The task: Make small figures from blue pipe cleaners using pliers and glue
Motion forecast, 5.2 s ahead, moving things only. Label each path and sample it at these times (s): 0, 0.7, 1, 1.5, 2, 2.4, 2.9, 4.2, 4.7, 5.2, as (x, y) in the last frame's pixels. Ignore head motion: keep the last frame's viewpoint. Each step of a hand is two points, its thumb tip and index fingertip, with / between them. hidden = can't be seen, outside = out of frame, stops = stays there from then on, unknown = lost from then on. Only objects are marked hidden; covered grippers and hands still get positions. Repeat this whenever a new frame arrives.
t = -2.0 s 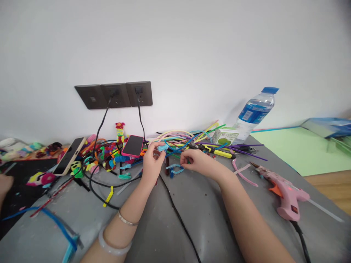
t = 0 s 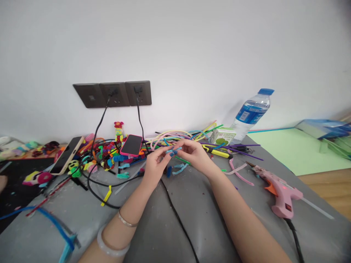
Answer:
folded light blue pipe cleaner piece: (169, 152) (169, 150) (170, 150) (169, 149) (171, 150) (173, 150) (170, 151) (168, 151) (163, 147) (168, 168)
left hand: (172, 153)/(175, 148) (168, 149)/(172, 144) (168, 150)/(172, 145) (166, 149)/(169, 144) (171, 153)/(175, 144) (175, 158)/(176, 144) (174, 155)/(174, 146) (170, 154)/(173, 145) (163, 147)/(166, 143) (172, 152)/(172, 154)
right hand: (173, 151)/(174, 151) (174, 148)/(175, 147) (174, 147)/(176, 147) (173, 148)/(173, 147) (175, 146)/(177, 147) (177, 145)/(179, 145) (174, 147)/(177, 148) (176, 151)/(177, 152) (180, 144)/(178, 145) (176, 149)/(173, 150)

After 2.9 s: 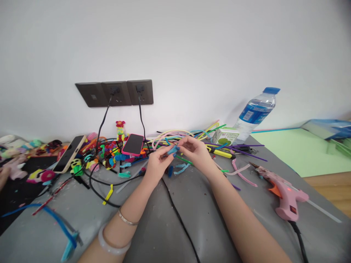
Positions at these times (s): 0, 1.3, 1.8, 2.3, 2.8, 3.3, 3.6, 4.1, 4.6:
folded light blue pipe cleaner piece: (172, 150) (170, 151) (165, 147) (170, 167) stops
left hand: (175, 154)/(176, 145) (172, 153)/(175, 145) (165, 147)/(167, 142) (174, 151)/(174, 153) (169, 151)/(171, 149) (172, 153)/(169, 147) (174, 155)/(172, 148) stops
right hand: (176, 147)/(179, 147) (178, 150)/(179, 152) (182, 144)/(180, 144) (178, 148)/(175, 149) (177, 148)/(174, 148) (176, 152)/(174, 150) (176, 153)/(177, 152) (178, 148)/(176, 152) (175, 151)/(176, 152)

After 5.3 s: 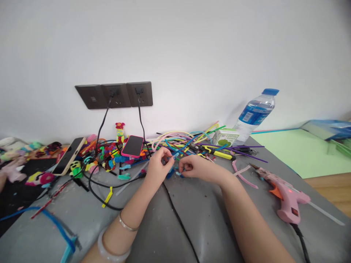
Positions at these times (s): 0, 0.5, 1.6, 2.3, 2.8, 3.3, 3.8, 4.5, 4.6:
folded light blue pipe cleaner piece: (171, 170) hidden hidden (172, 160) (176, 153) (175, 153) (176, 154) stops
small bent light blue pipe cleaner piece: (176, 156) (182, 169) stops
light blue pipe cleaner strip: (180, 173) (187, 153) (198, 144) (191, 137) (189, 142) (188, 143) stops
left hand: (172, 159)/(171, 159) (173, 157)/(177, 158) (176, 165)/(173, 164) (179, 161)/(177, 155) (175, 156)/(172, 149) (176, 156)/(173, 150) stops
right hand: (184, 175)/(182, 176) (185, 147)/(189, 154) (194, 137)/(190, 131) (187, 142)/(184, 143) (181, 146)/(180, 147) (179, 150)/(178, 150) (179, 150)/(177, 151) (183, 148)/(182, 151) (184, 150)/(181, 152)

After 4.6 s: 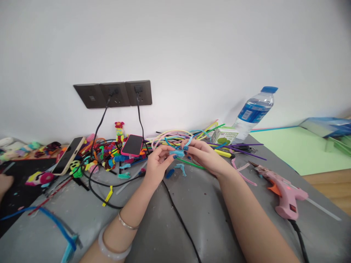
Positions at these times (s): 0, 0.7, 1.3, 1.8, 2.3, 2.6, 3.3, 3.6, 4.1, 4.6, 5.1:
light blue pipe cleaner strip: (188, 143) (188, 146) (187, 146) (181, 143) (186, 144) (189, 146) (191, 147) (189, 146) (187, 146) (187, 147) (190, 141)
left hand: (176, 155)/(174, 151) (178, 157)/(176, 152) (177, 155)/(175, 151) (176, 156)/(174, 151) (178, 156)/(176, 152) (180, 159)/(178, 154) stops
right hand: (183, 148)/(181, 150) (185, 153)/(180, 156) (183, 150)/(179, 153) (183, 144)/(185, 151) (183, 150)/(181, 151) (185, 151)/(182, 153) (185, 154)/(185, 156) (186, 154)/(184, 158) (186, 153)/(183, 158) (186, 155)/(183, 160) (188, 146)/(188, 152)

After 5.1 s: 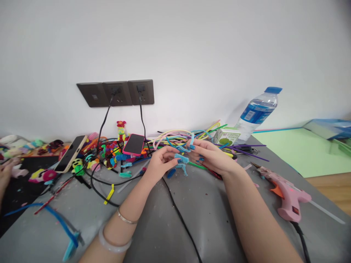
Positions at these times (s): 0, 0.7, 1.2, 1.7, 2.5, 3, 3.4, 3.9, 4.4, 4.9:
folded light blue pipe cleaner piece: (183, 159) (175, 164) (175, 164) (175, 164) (181, 162) (178, 157) (178, 156) (173, 163) stops
light blue pipe cleaner strip: (192, 141) (181, 147) (180, 148) (180, 146) (181, 152) (179, 150) (179, 149) (177, 149) (170, 149) (167, 148)
left hand: (181, 159)/(178, 153) (177, 152)/(176, 150) (178, 153)/(177, 151) (176, 151)/(172, 152) (186, 164)/(182, 167) (180, 160)/(183, 168) (177, 159)/(181, 168) (176, 151)/(175, 152) (171, 148)/(168, 148) (170, 147)/(165, 147)
right hand: (190, 145)/(189, 151) (180, 151)/(179, 151) (180, 151)/(178, 151) (179, 147)/(180, 148) (180, 154)/(179, 153) (178, 151)/(180, 152) (178, 149)/(181, 151) (178, 149)/(181, 148) (174, 153)/(176, 151) (173, 152)/(172, 152)

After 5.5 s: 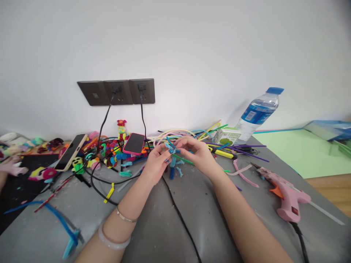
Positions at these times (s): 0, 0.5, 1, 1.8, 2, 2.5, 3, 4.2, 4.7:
light blue pipe cleaner strip: (171, 148) (176, 150) (181, 154) (175, 152) stops
left hand: (174, 149)/(169, 148) (181, 155)/(176, 155) (178, 153)/(177, 155) (174, 152)/(170, 163) (173, 151)/(168, 162) (173, 149)/(168, 161) (176, 151)/(172, 161) (173, 153)/(169, 162) (172, 152)/(170, 160)
right hand: (176, 149)/(177, 150) (181, 155)/(176, 148) (180, 155)/(181, 154) (177, 151)/(177, 153) (178, 149)/(179, 154) (177, 147)/(179, 154) (177, 148)/(180, 155) (176, 151)/(176, 153) (176, 151)/(175, 154)

